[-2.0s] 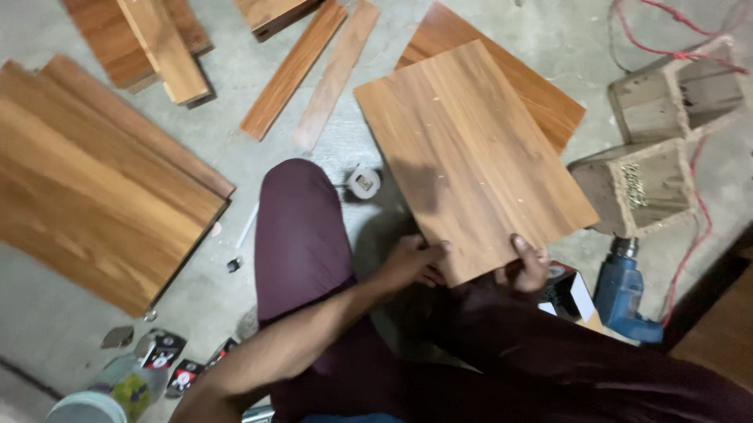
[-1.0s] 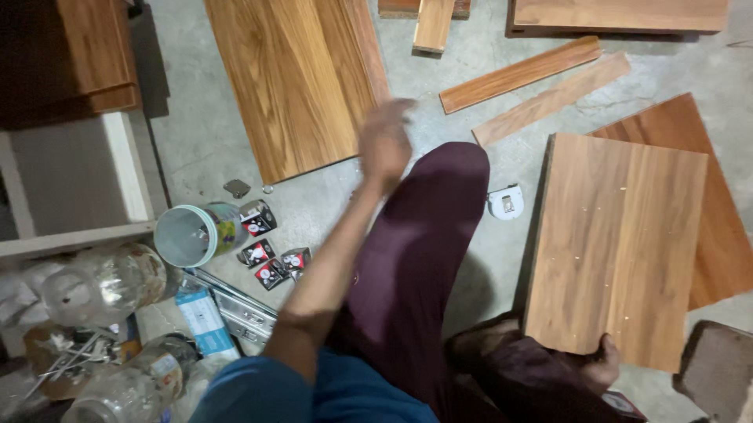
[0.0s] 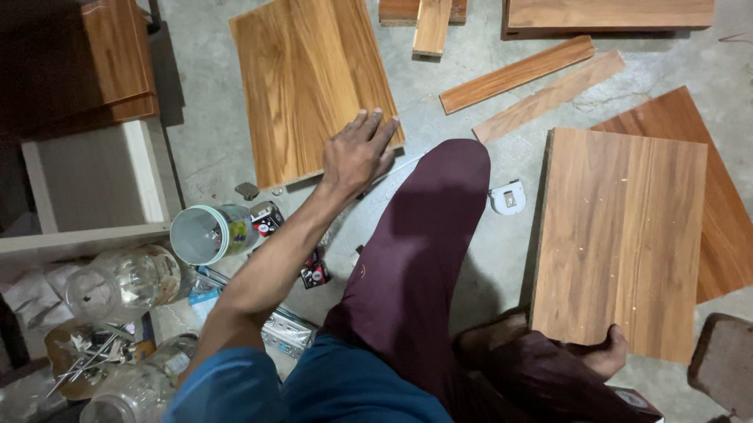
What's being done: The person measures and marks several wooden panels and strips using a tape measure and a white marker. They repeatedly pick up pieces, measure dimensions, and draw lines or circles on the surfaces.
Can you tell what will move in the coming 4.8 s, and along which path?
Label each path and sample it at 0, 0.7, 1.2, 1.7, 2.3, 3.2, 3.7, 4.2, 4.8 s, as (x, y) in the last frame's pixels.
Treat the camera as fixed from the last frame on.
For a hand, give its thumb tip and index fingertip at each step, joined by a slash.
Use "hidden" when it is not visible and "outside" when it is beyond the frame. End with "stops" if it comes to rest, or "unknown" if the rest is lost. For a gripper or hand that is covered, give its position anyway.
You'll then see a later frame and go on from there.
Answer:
light wood-grain panel with white specks: (620, 242) (632, 257) (631, 268) (657, 268) (711, 269) (719, 235) (716, 251) (703, 251) (730, 239)
large golden wood-grain panel: (312, 88) (275, 82) (301, 108) (325, 116) (346, 112) (346, 112) (346, 112) (340, 109) (342, 97)
left hand: (384, 146)/(391, 116) (269, 172)/(246, 152) (326, 199)/(316, 185) (337, 201)/(334, 189) (445, 181)/(435, 185) (584, 257)/(558, 227) (591, 270)/(585, 251) (386, 143)/(377, 130) (331, 146)/(330, 146)
right hand: (620, 330)/(608, 313) (627, 342)/(616, 319) (627, 360)/(609, 344) (671, 369)/(654, 360) outside (656, 271)/(682, 257) (588, 289)/(623, 275) (573, 282)/(610, 272) (579, 284)/(629, 268)

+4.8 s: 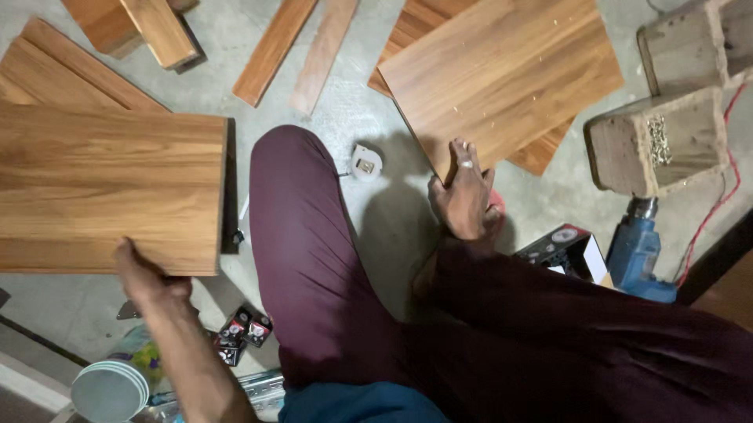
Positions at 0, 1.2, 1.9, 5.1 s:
light wood-grain panel with white specks: (504, 76) (564, 103) (545, 111) (540, 156)
large golden wood-grain panel: (100, 190) (418, 69) (382, 13) hidden
left hand: (128, 249)/(136, 242) (468, 90)/(465, 95) (378, 15)/outside unknown
right hand: (435, 191)/(458, 151) (499, 211)/(520, 176) (491, 215)/(512, 184) (517, 220)/(551, 199)

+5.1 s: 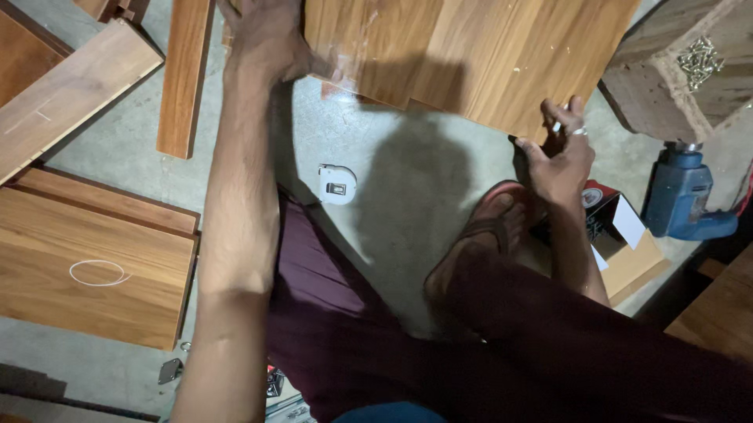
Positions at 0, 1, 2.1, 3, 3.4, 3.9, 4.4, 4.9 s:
light wood-grain panel with white specks: (529, 49) (515, 67) (516, 89) (521, 76) (526, 75) (513, 102) (507, 110) (509, 106)
large golden wood-grain panel: hidden (326, 48) (325, 81) (343, 61) stops
small laminated panel with raw chipboard edge: hidden hidden hidden hidden hidden (147, 89) (381, 144) (377, 143)
white marker: (557, 127) (577, 139) (572, 154) (566, 158) (565, 162) (570, 158) (574, 163) (571, 165)
right hand: (520, 143)/(556, 105) (522, 163)/(573, 127) (553, 154)/(568, 133) (546, 156)/(558, 135) (546, 159)/(560, 138) (550, 158)/(563, 135) (553, 163)/(567, 138) (550, 169)/(570, 147)

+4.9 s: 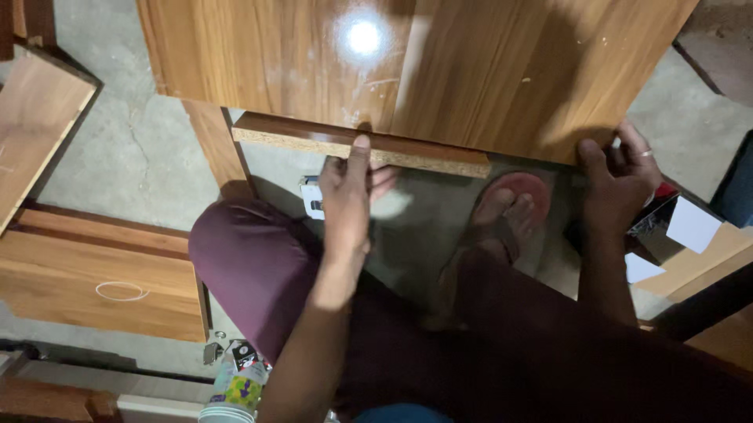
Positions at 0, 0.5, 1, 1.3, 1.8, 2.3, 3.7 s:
light wood-grain panel with white specks: (535, 68) (536, 78) (528, 85) (528, 85) (532, 84) (539, 73) (615, 123)
white marker: (616, 141) (623, 138) (633, 114) (629, 115) (631, 113) (636, 109) (659, 95)
left hand: (362, 143)/(368, 152) (360, 141)/(368, 136) (360, 137)/(370, 140) (361, 136)/(373, 138) (363, 133)/(375, 134) (230, 77)/(240, 79) (265, 100)/(217, 97)
right hand: (587, 147)/(617, 116) (594, 142)/(626, 111) (587, 123)/(637, 75) (585, 125)/(636, 76) (586, 124)/(633, 77) (589, 124)/(638, 70) (588, 110)/(655, 54)

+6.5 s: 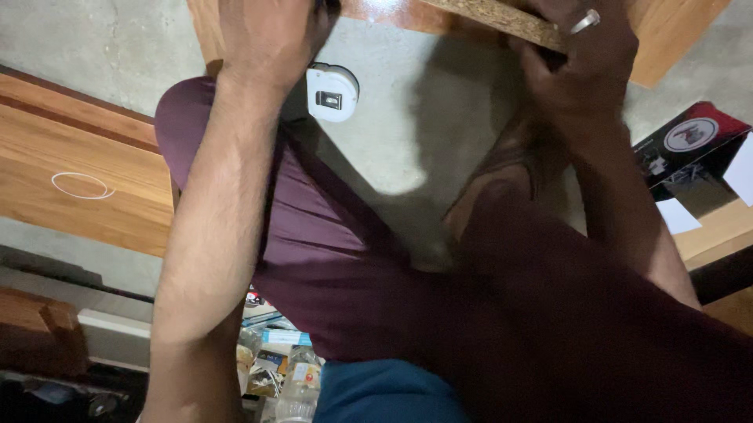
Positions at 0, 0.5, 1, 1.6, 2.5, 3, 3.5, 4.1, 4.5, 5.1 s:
small laminated panel with raw chipboard edge: (471, 9) (469, 8) (466, 2) (465, 2) (486, 13) (489, 19) (488, 24) (501, 30) (509, 35) (511, 39)
right hand: (523, 48)/(535, 12) (519, 55)/(537, 9) (520, 45)/(542, 2) (520, 39)/(545, 2) (541, 47)/(557, 17) (544, 58)/(557, 26) (543, 62)/(557, 30) (540, 62)/(556, 33) (541, 63)/(555, 39) (543, 71)/(559, 53)

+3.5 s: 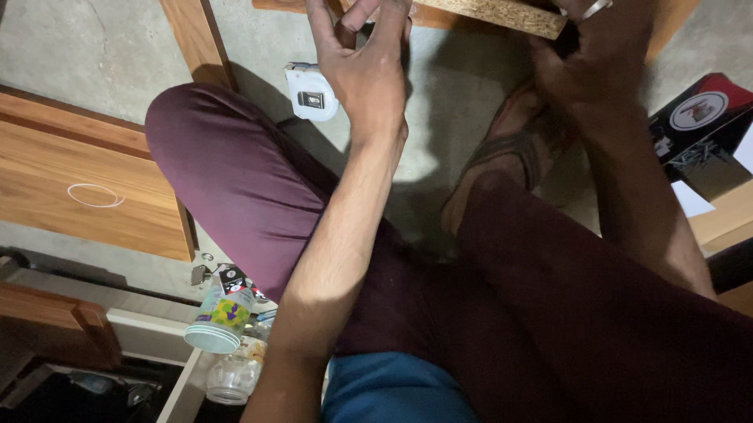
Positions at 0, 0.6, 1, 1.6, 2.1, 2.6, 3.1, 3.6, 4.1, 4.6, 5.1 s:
small laminated panel with raw chipboard edge: (471, 8) (486, 14) (495, 18) (499, 22) (449, 3) outside outside outside outside outside outside
white marker: hidden hidden hidden hidden hidden outside outside (471, 8) outside outside outside
left hand: outside outside (397, 3)/outside (396, 1)/outside outside outside (421, 20)/(390, 0) (409, 23)/(380, 3) (413, 24)/(380, 7) (414, 27)/(376, 6) (429, 21)/outside
right hand: (539, 43)/(549, 7) (535, 43)/(550, 11) (536, 44)/(549, 16) (540, 51)/(557, 30) (560, 36)/(572, 3) outside outside (482, 19)/outside (485, 23)/(494, 14) (498, 25)/(491, 6) outside

